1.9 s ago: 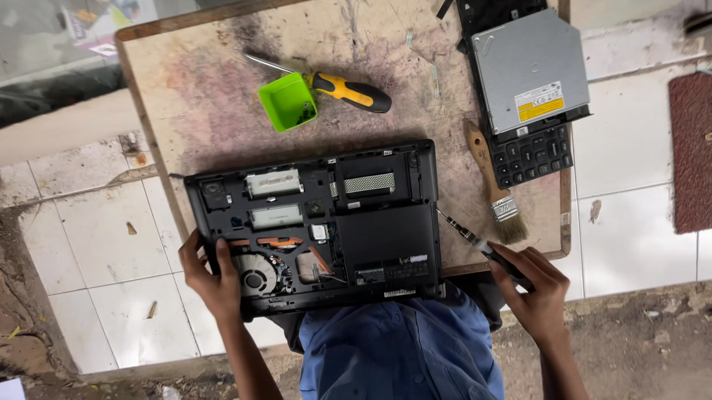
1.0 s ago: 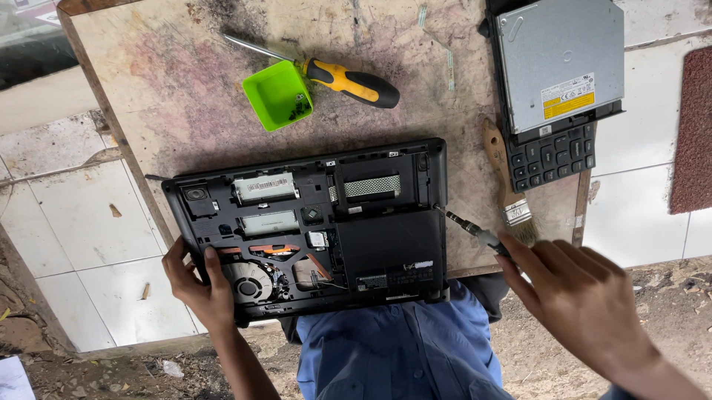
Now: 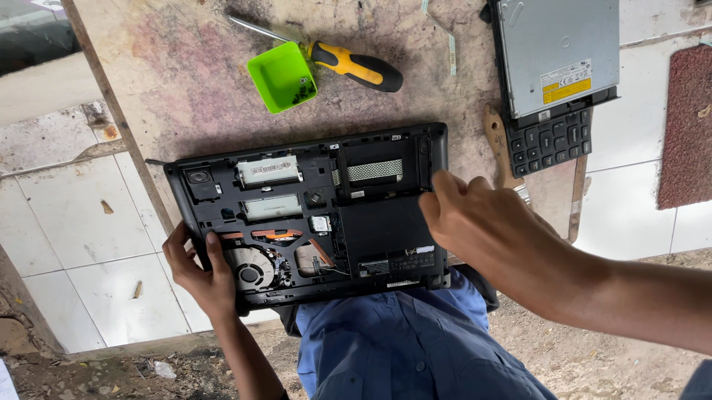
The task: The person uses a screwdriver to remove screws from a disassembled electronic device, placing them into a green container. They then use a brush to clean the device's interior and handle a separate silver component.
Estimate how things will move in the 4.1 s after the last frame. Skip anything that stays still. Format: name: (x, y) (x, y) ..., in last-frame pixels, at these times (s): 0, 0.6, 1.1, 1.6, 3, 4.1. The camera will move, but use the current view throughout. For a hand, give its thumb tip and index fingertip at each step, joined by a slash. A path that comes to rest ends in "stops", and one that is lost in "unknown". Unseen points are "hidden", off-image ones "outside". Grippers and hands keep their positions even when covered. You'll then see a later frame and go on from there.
left hand: (207, 236)/(185, 222) (207, 233)/(183, 221) (203, 236)/(162, 229) (439, 199)/(434, 139) (443, 214)/(432, 138) (440, 214)/(430, 138)
right hand: (491, 203)/(460, 216) (459, 217)/(462, 233) (454, 208)/(452, 208) (430, 225)/(425, 208) (452, 205)/(465, 202) (456, 214)/(447, 206)

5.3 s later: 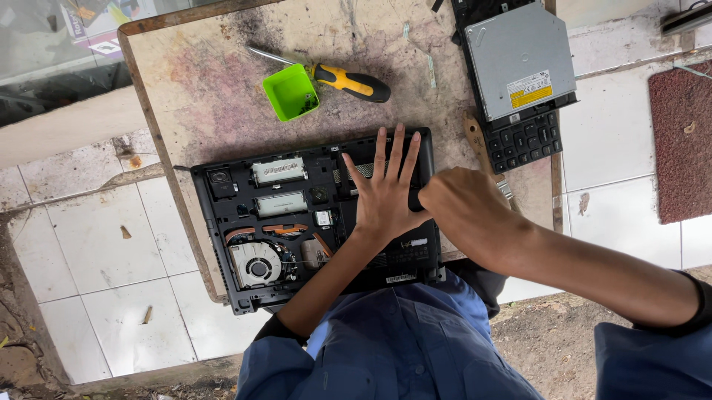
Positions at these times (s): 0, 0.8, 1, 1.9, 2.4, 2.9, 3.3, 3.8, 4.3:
grey and black precision screwdriver: hidden (504, 174) (494, 164) (472, 4) (348, 19) (292, 34) (295, 37) (307, 16) (298, 13)
small green plastic container: (290, 92) (290, 92) (290, 92) (290, 92) (290, 96) (292, 97) (291, 97) (274, 90) (281, 109)
left hand: (435, 205)/(419, 136) (415, 194)/(399, 155) (349, 175)/(334, 152) (256, 52)/(240, 33) (303, 124)/(278, 67) (296, 128)/(282, 67) (296, 126)/(280, 68) (303, 115)/(266, 48) (291, 94)/(288, 90)
right hand: (442, 214)/(455, 209) (524, 184)/(515, 183) (503, 184)/(501, 173) outside outside (283, 26)/(292, 21) (286, 30)/(294, 25) (308, 2)/outside outside

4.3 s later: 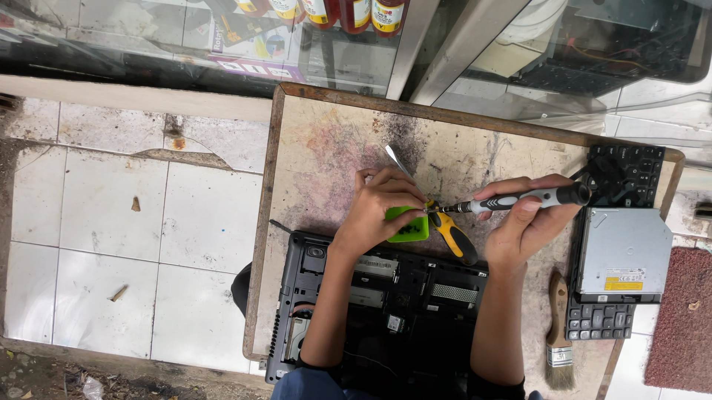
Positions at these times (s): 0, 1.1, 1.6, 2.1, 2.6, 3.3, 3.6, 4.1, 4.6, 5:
grey and black precision screwdriver: (512, 201) (511, 210) (513, 212) (489, 215) (560, 237) (637, 354) (618, 318) (589, 323) (578, 307) (553, 298)
left hand: (422, 211)/(425, 210) (425, 225)/(426, 216) (427, 222)/(427, 213) (424, 214)/(426, 213) (442, 231)/(443, 189) (519, 330)/(516, 268) stops
right hand: (538, 202)/(533, 184) (542, 213)/(546, 190) (546, 214)/(547, 196) (493, 221)/(481, 205) (596, 260)/(618, 221) (675, 383)/(685, 368) (634, 332)/(644, 319) (582, 346)/(592, 324) (639, 338)/(586, 299) (625, 329)/(600, 352)

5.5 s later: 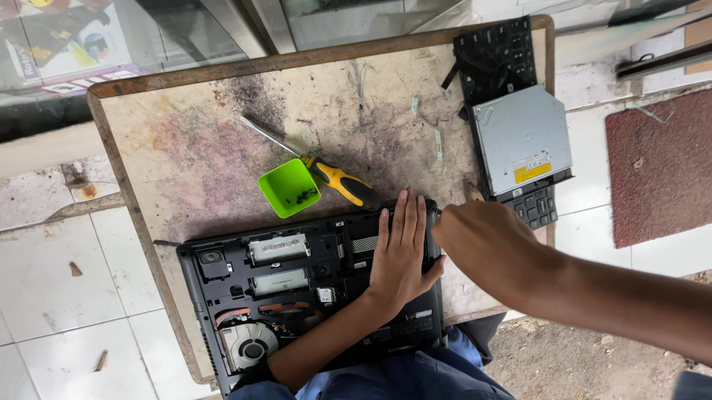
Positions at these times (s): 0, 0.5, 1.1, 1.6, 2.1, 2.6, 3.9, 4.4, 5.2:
left hand: (441, 255)/(423, 199) (440, 257)/(422, 199) (438, 257)/(421, 198) (439, 257)/(422, 199) (439, 257)/(422, 199) (440, 256)/(422, 198) (459, 323)/(458, 276) (455, 315)/(445, 275) (414, 286)/(377, 255)
right hand: (478, 241)/(474, 247) (470, 218)/(466, 220) (472, 232)/(468, 232) (474, 242)/(468, 231) (458, 235)/(459, 232) (468, 229)/(452, 224) (477, 212)/(463, 233) (489, 201)/(467, 204) (469, 220)/(476, 202)

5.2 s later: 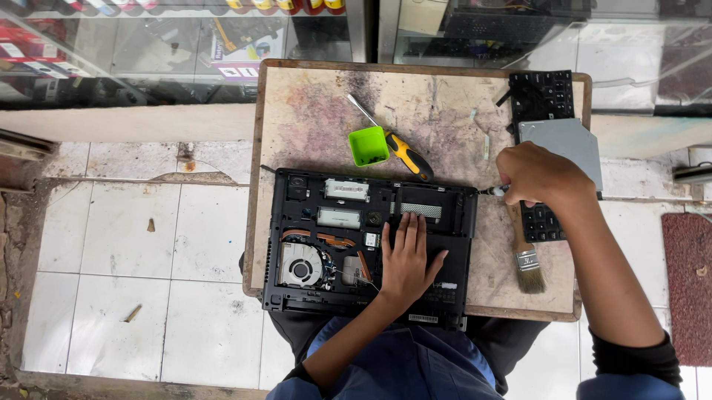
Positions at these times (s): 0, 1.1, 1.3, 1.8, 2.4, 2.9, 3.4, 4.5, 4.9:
grey and black precision screwdriver: (503, 190) (501, 192) (501, 192) (510, 198) (510, 265) (492, 295) (493, 273) (428, 160) (428, 160)
silver optical drive with yellow label: (562, 153) (562, 153) (562, 153) (562, 153) (562, 153) (562, 153) (562, 153) (550, 159) (580, 215)
left hand: (448, 251)/(423, 219) (437, 251)/(426, 233) (437, 252)/(426, 234) (455, 268)/(428, 234) (440, 256)/(430, 234) (426, 314)/(402, 277) (428, 319)/(405, 283) stops
right hand: (505, 203)/(513, 189) (509, 179)/(522, 193) (518, 207)/(526, 191) (525, 199)/(536, 219) (489, 268)/(484, 274) (480, 301)/(472, 281) (478, 286)/(473, 289) (577, 188)/(588, 194) (664, 230)/(664, 228)

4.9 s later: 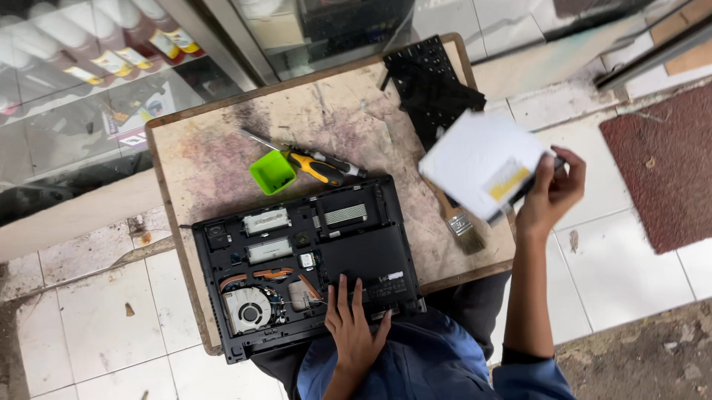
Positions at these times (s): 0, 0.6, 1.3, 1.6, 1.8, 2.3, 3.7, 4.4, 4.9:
silver optical drive with yellow label: (487, 164) (455, 244) (395, 279) (346, 265) (349, 258) (409, 243) (386, 220) (384, 205) (388, 214)
wooden-handled paintbrush: (454, 214) (454, 214) (454, 214) (454, 214) (446, 224) (494, 258) (476, 287) (479, 213) (482, 200)
left hand: (391, 313)/(360, 282) (397, 310)/(359, 281) (396, 302)/(387, 286) (353, 292)/(331, 266) (357, 284)/(330, 254) (424, 269)/(410, 256) (395, 244)/(381, 225) (392, 230)/(369, 207) (397, 236)/(378, 210)
right hand: (550, 156)/(552, 153) (501, 211)/(496, 208) (460, 243)/(441, 235) (447, 230)/(461, 219) (450, 253)/(455, 233) (478, 243)/(463, 236) (449, 269)/(451, 262) (447, 199)/(445, 188) (450, 184)/(444, 179)

